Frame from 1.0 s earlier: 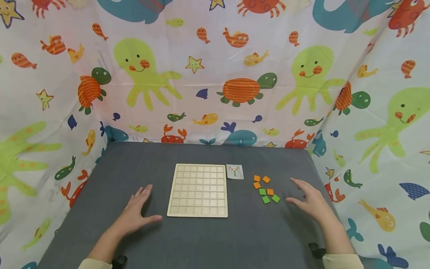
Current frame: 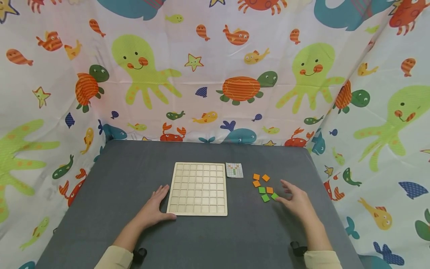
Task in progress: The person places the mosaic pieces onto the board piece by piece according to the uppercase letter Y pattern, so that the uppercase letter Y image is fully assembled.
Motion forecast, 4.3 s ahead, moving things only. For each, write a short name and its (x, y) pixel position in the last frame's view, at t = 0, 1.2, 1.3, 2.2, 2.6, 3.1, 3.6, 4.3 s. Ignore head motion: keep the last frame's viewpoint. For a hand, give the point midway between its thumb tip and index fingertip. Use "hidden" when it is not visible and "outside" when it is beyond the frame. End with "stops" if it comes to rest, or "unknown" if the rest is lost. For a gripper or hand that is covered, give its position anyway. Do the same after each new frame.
green square mosaic tile: (275, 197) (275, 196) (274, 196) (275, 192) (271, 189) (264, 189) (257, 188) (245, 188)
right hand: (278, 188) (275, 197) (275, 198) (276, 192) (272, 189) (266, 189) (258, 188) (246, 188)

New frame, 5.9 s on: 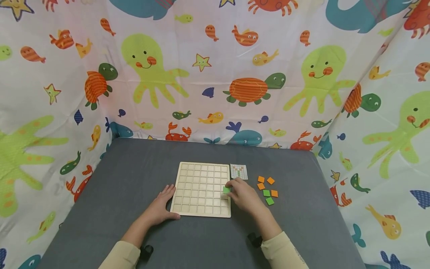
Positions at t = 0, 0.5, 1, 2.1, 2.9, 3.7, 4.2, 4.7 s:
green square mosaic tile: (226, 191) (220, 191) (215, 191) (204, 196) (202, 200) stops
right hand: (228, 190) (221, 191) (216, 191) (207, 195) (204, 200) (206, 198) (213, 195) (221, 190)

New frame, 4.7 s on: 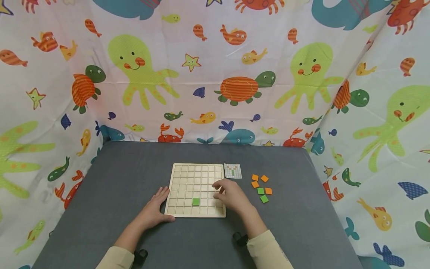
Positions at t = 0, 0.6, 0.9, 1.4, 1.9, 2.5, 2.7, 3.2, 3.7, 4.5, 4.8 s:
right hand: (215, 190) (222, 189) (228, 189) (238, 189) (247, 189) (258, 191) (260, 192) (268, 197) (267, 199) (262, 200) (260, 199)

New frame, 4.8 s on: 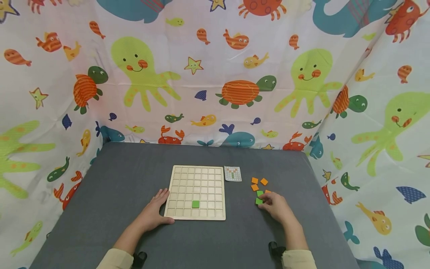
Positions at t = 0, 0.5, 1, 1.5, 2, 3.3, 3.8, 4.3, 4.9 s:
green square mosaic tile: (259, 201) (255, 197) (248, 196) (241, 192) (233, 192) (219, 191) (214, 191) (210, 191) (203, 191)
right hand: (260, 201) (256, 198) (249, 197) (242, 193) (234, 193) (219, 192) (215, 191) (211, 191) (204, 191)

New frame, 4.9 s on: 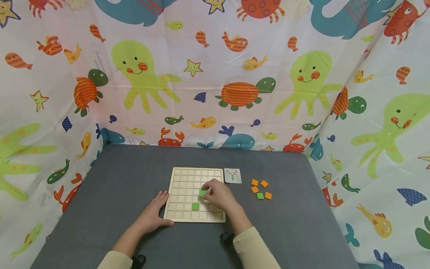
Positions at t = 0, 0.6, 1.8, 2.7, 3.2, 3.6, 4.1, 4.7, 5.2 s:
right hand: (203, 193) (198, 196) (200, 196) (217, 189) (226, 188) (231, 188) (238, 188) (248, 190) (255, 191)

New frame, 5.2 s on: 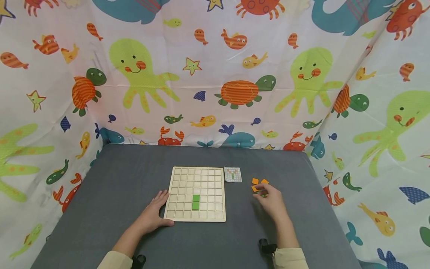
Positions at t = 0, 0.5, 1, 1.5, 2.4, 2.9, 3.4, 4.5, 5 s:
green square mosaic tile: (261, 195) (261, 195) (261, 195) (259, 196) (250, 193) (241, 190) (232, 190) (216, 189) (209, 187)
right hand: (256, 190) (263, 196) (264, 196) (261, 195) (251, 193) (242, 191) (234, 190) (218, 188) (211, 186)

